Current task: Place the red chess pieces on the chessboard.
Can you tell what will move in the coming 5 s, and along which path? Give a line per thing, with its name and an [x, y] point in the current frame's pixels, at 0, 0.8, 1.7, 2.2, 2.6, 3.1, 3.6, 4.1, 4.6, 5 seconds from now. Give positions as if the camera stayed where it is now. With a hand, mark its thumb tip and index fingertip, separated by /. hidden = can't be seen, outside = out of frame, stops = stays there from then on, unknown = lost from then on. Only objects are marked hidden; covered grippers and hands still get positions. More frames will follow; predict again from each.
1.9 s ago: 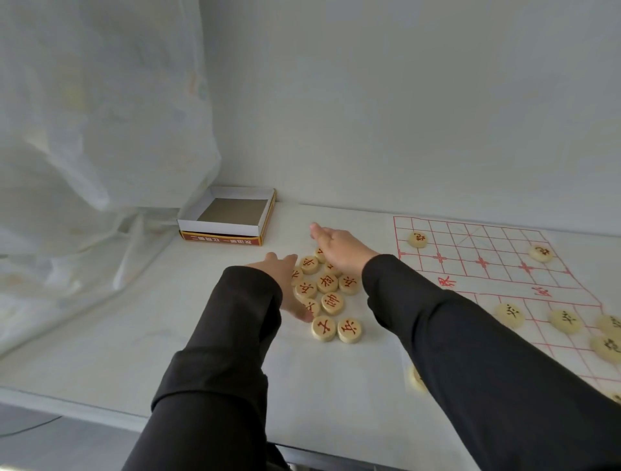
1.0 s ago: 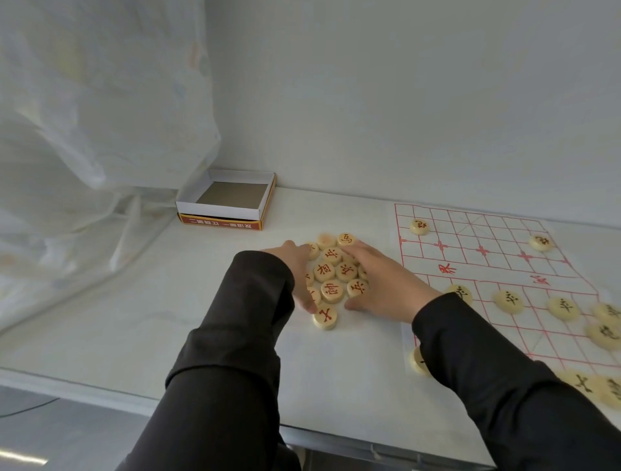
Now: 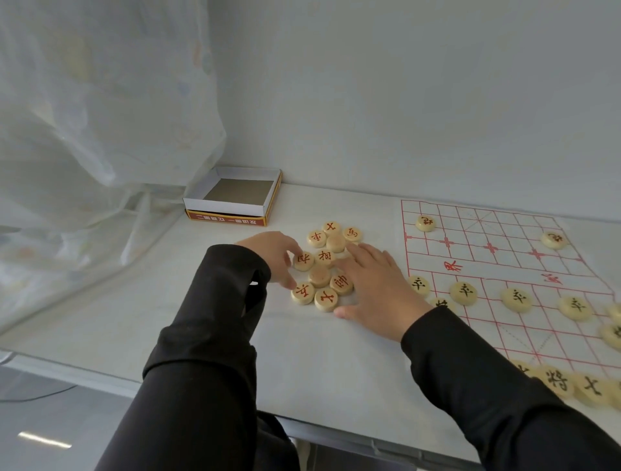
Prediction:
red soldier chess piece: [363, 285] [371, 289] [409, 233] stops
red soldier chess piece: hidden [331, 250] [358, 238] [359, 243] [357, 242] [374, 232] [383, 232] [466, 233] [454, 237] [450, 238]
bunch of red chess pieces: [325, 267] [373, 258] stops
left hand: [297, 286]/[301, 256] [341, 259]/[332, 240] [363, 239]/[354, 223] [361, 244]/[355, 227] [359, 242]/[355, 223] [380, 237]/[374, 220] [389, 239]/[384, 213] [383, 236]/[385, 221] [380, 231]/[383, 219] [378, 231]/[380, 220]
right hand: [326, 303]/[325, 255] [368, 293]/[360, 275] [419, 232]/[411, 228] [409, 233]/[408, 232] [418, 232]/[409, 228] [384, 230]/[385, 242] [389, 240]/[395, 242] [468, 235]/[482, 246] [459, 236]/[468, 248] [446, 229]/[456, 221]

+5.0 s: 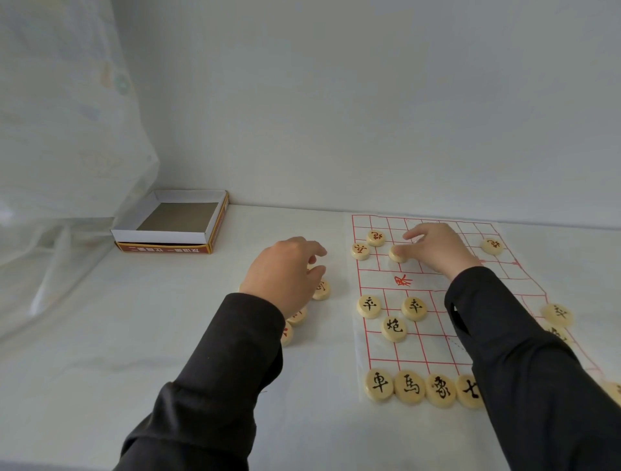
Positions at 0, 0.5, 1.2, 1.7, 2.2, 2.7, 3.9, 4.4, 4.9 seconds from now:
red soldier chess piece: hidden hidden hidden hidden [303, 282] [325, 268] [264, 237] [313, 256] [321, 266]
left hand: [323, 255]/[326, 242] [307, 257]/[309, 247] [253, 286]/[255, 264] [242, 296]/[257, 281] [280, 306]/[284, 288] [292, 299]/[287, 283] [253, 287]/[236, 283] [245, 277]/[241, 258] [254, 294]/[253, 289]
right hand: [394, 244]/[403, 235] [373, 241]/[380, 226] [316, 276]/[301, 263] [291, 293]/[287, 276] [292, 289]/[306, 282] [316, 276]/[325, 264] [257, 237]/[266, 238] [305, 248]/[308, 251] [314, 256]/[319, 258]

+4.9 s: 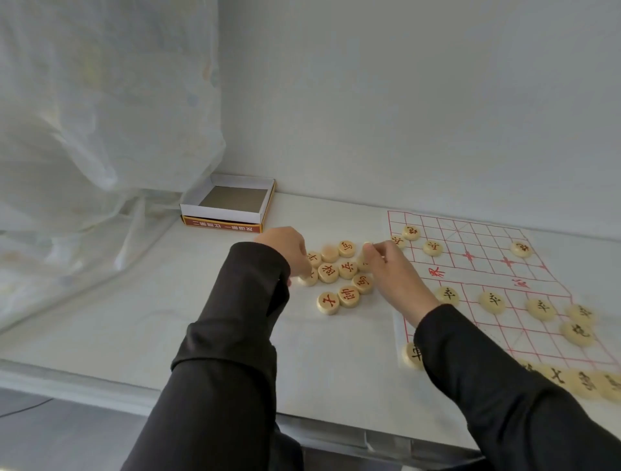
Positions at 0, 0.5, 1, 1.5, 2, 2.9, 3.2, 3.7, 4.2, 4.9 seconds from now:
red soldier chess piece: [369, 250] [361, 255] [423, 262] [509, 242] [479, 245] [473, 252] hidden hidden hidden [472, 253]
red soldier chess piece: hidden hidden [381, 260] [435, 247] [438, 246] [451, 276] [451, 276] [451, 276] [452, 274] [525, 229]
left hand: [309, 268]/[305, 265] [335, 302]/[331, 293] [382, 258]/[380, 246] [443, 249]/[438, 231] [445, 246]/[440, 228] [411, 247]/[425, 243] [411, 248]/[422, 243] [415, 247]/[423, 245] [417, 248]/[424, 246] [419, 249]/[427, 249]
right hand: [365, 239]/[365, 243] [355, 251]/[360, 255] [416, 266]/[415, 245] [500, 246]/[500, 234] [484, 248]/[472, 237] [485, 248]/[471, 231] [449, 251]/[456, 257] [447, 253]/[453, 262] [455, 281]/[438, 266] [513, 236]/[515, 224]

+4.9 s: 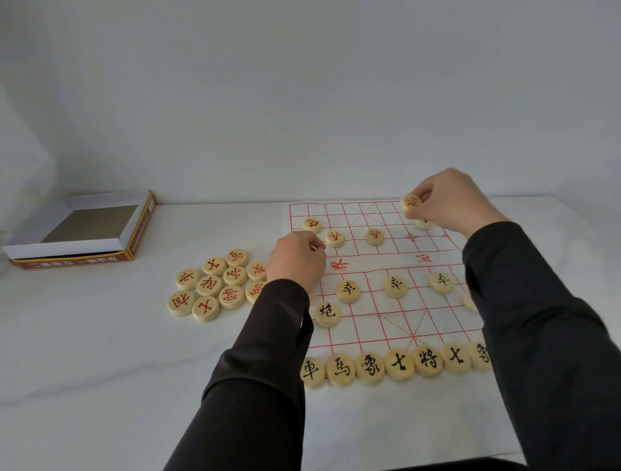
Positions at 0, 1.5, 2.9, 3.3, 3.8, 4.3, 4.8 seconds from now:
red soldier chess piece: [411, 204] hidden [411, 233] stops
red soldier chess piece: hidden hidden hidden [221, 256] [254, 233] [372, 221] [454, 223]
left hand: [313, 244]/[324, 243] [273, 230]/[290, 230] [187, 280]/[209, 247] [189, 276]/[210, 254] [203, 246]/[228, 236] [319, 243]/[336, 234] [355, 248]/[367, 238]
right hand: [404, 212]/[406, 199] [342, 225]/[347, 215] [213, 274]/[223, 257] [211, 282]/[224, 268] [252, 247]/[253, 228] [373, 224]/[368, 209] [460, 222]/[462, 213]

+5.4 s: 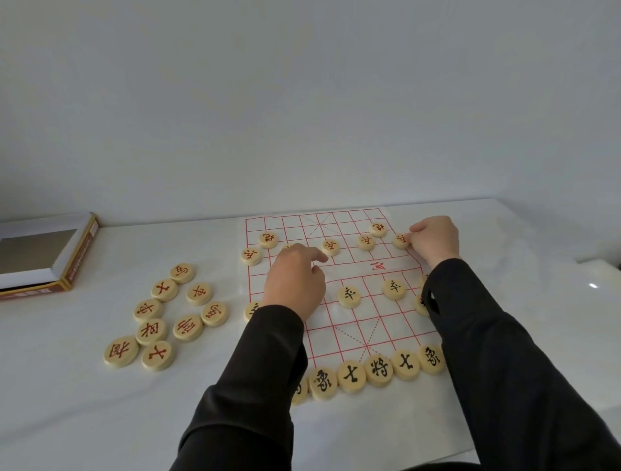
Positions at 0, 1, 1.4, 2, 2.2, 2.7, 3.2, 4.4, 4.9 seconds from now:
red chariot chess piece: [199, 293] [199, 293] [199, 293] [199, 293] [206, 291] [204, 292] [193, 297] [218, 273] hidden
red horse chess piece: [214, 314] [214, 314] [214, 314] [214, 314] [214, 314] [214, 314] [214, 314] [214, 314] [213, 297]
left hand: [312, 262]/[324, 252] [306, 263]/[319, 252] [258, 271]/[272, 259] [182, 314]/[170, 262] [180, 345]/[153, 263] [152, 361]/[155, 270] [119, 349]/[146, 287] [167, 342]/[165, 279] [173, 305]/[163, 266]
right hand: [410, 232]/[414, 228] [397, 227]/[399, 216] [308, 230]/[307, 222] [227, 283]/[206, 274] [213, 312]/[196, 295] [216, 306]/[198, 287] [204, 284]/[184, 263] [210, 280]/[202, 266] [214, 310]/[204, 286]

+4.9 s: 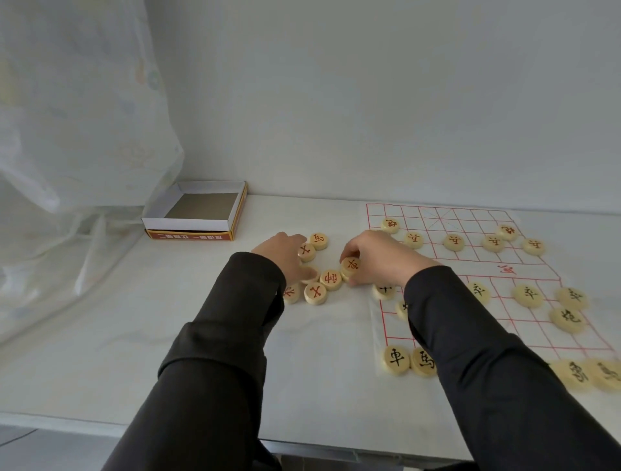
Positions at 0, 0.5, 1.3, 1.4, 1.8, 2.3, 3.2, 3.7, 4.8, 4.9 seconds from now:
red chariot chess piece: hidden hidden [383, 203] [382, 202] [375, 193] [368, 202] stops
red horse chess piece: [350, 267] [405, 202] [390, 198] [390, 197] [379, 189] [381, 194] [385, 204] stops
bunch of red chess pieces: [310, 274] [327, 270] [327, 270] [327, 270] [327, 270] [327, 270] [327, 270] [308, 275] stops
left hand: [316, 267]/[306, 233] [354, 225]/[351, 203] [362, 222]/[356, 198] [359, 221]/[354, 199] [351, 220]/[345, 198] [344, 218]/[338, 197] [313, 237]/[313, 217] [291, 291]/[280, 252] [290, 297]/[292, 262] [290, 297]/[291, 262]
right hand: [347, 279]/[337, 257] [393, 212]/[395, 197] [388, 203]/[385, 191] [387, 201]/[386, 189] [367, 199]/[375, 188] [364, 199]/[373, 196] [347, 231]/[349, 223] [334, 270]/[326, 252] [299, 310]/[309, 245] [297, 305]/[309, 235]

